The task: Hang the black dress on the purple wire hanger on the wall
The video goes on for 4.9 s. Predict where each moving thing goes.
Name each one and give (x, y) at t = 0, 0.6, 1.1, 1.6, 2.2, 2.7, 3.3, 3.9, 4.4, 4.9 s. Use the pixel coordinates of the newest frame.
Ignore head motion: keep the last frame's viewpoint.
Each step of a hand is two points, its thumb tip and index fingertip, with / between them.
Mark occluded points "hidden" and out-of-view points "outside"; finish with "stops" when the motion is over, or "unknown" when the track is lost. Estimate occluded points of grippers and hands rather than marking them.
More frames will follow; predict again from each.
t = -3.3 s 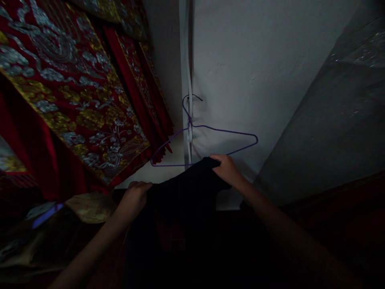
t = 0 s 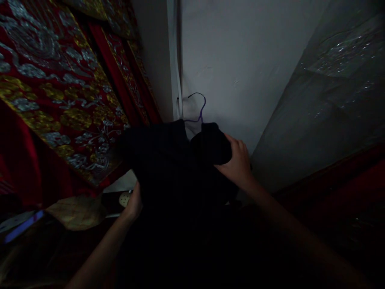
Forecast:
black dress: (177, 185) (182, 194) (171, 188) (183, 178) (184, 183) (192, 185) (186, 187) (174, 180) (172, 215) (172, 218)
purple wire hanger: (196, 120) (187, 128) stops
left hand: (145, 171)/(157, 172) (159, 203)/(159, 202) (158, 216)/(158, 217) (180, 211)/(178, 202) (195, 206)/(194, 209) (190, 152)/(192, 151) (190, 151)/(191, 152) (131, 177)/(135, 175) (147, 187)/(148, 184) (151, 189)/(155, 187)
right hand: (214, 160)/(222, 134) (209, 181)/(207, 180) (188, 197)/(189, 208) (184, 204)/(183, 212) (197, 144)/(194, 150) (196, 152)/(194, 159) (192, 152)/(193, 160) (185, 196)/(186, 203) (193, 195)/(194, 204) (175, 220)/(175, 204)

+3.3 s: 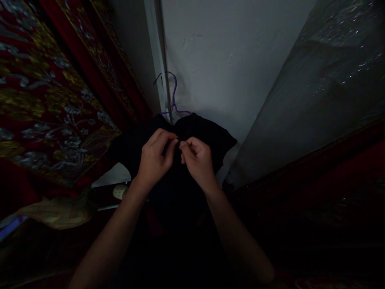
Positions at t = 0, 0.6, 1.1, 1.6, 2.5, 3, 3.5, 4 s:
black dress: (174, 181) (164, 172) (162, 209) (161, 213) (178, 217) (169, 188) (178, 181) (178, 186)
purple wire hanger: (174, 112) (174, 112) (174, 112) (174, 112) (174, 112) (174, 112) (174, 112) (185, 120)
left hand: (177, 140)/(179, 141) (117, 172)/(120, 170) (134, 182)/(135, 179) (135, 186)/(141, 183) unknown
right hand: (180, 142)/(181, 151) (175, 189)/(177, 196) (184, 187)/(185, 196) (165, 214)/(165, 198) (173, 177)/(192, 183) (183, 142)/(191, 151) (210, 136)/(221, 147) (210, 141)/(221, 151)

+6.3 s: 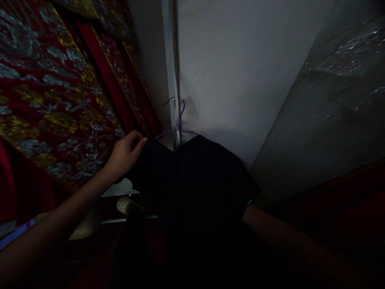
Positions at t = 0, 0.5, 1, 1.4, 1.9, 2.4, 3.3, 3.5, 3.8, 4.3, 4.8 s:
black dress: (192, 197) (193, 201) (176, 215) (155, 232) (172, 223) (183, 197) (179, 184) stops
purple wire hanger: (179, 132) (183, 132) (160, 163) (131, 204) (140, 164) (179, 131) (175, 131) stops
left hand: (146, 140)/(145, 141) (152, 141)/(156, 137) (147, 145)/(160, 145) (144, 224)/(150, 225) (119, 171)/(121, 161) (164, 200)/(177, 180) (182, 220)/(169, 200) (180, 221)/(167, 201) (184, 223)/(172, 203) (183, 225)/(163, 207) (186, 229)/(182, 223)

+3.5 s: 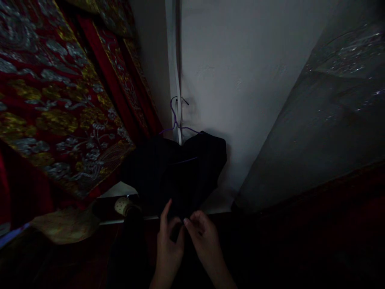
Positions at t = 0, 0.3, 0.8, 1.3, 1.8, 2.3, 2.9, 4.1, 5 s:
black dress: (177, 185) (178, 183) (176, 182) (179, 183) (178, 183) (178, 182) (177, 182) (178, 175) (166, 177)
left hand: (182, 221)/(168, 201) (185, 223)/(173, 203) (185, 225)/(164, 207) (188, 229)/(184, 223) (185, 228)/(183, 223) (190, 225)/(190, 228) (182, 222)/(185, 224) (172, 179)/(174, 171) (115, 181)/(114, 180)
right hand: (185, 216)/(189, 223) (188, 218)/(191, 227) (188, 222)/(191, 231) (189, 223)/(192, 229) (188, 220)/(191, 229) (191, 219)/(190, 230) (180, 201)/(179, 212) (181, 155)/(178, 163) (171, 198)/(175, 207)

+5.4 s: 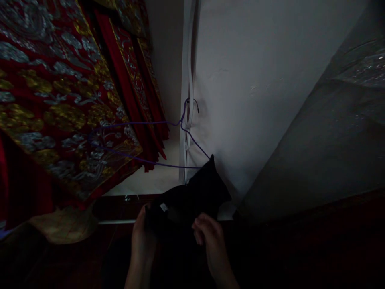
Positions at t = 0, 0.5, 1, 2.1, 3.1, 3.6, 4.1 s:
black dress: (180, 213) (182, 239) (205, 247) (183, 206) (198, 193) (198, 197) (193, 190)
purple wire hanger: (174, 138) (174, 138) (174, 138) (174, 138) (187, 134) (181, 134) (181, 131)
left hand: (150, 207)/(152, 207) (180, 221)/(185, 223) unknown
right hand: (195, 217)/(194, 229) (178, 232)/(175, 215) (203, 204)/(190, 205) (202, 165)/(207, 175) (239, 147)/(239, 146) unknown

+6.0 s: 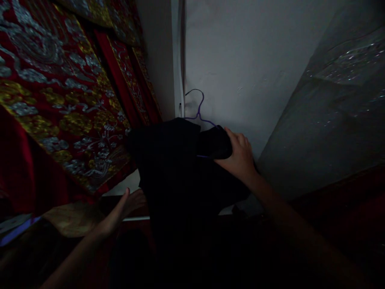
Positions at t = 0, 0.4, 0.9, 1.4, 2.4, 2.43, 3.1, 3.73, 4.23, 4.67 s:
black dress: (180, 181) (183, 197) (165, 192) (173, 193) (186, 186) (187, 186) (190, 192) (180, 191) (182, 187) (183, 182)
purple wire hanger: (197, 120) (189, 134) stops
left hand: (132, 187)/(147, 192) (151, 203)/(151, 203) (139, 226)/(139, 226) (151, 227)/(142, 223) (202, 214)/(203, 215) (203, 211)/(205, 211) (194, 158)/(194, 162) (179, 152)/(179, 154) (163, 144)/(164, 149) unknown
right hand: (216, 156)/(224, 127) (212, 174)/(213, 149) (172, 194)/(173, 201) (184, 205)/(186, 212) (200, 159)/(199, 163) (200, 159)/(199, 163) (198, 163)/(200, 168) (186, 162)/(183, 169) (184, 167)/(185, 179) (190, 198)/(191, 212)

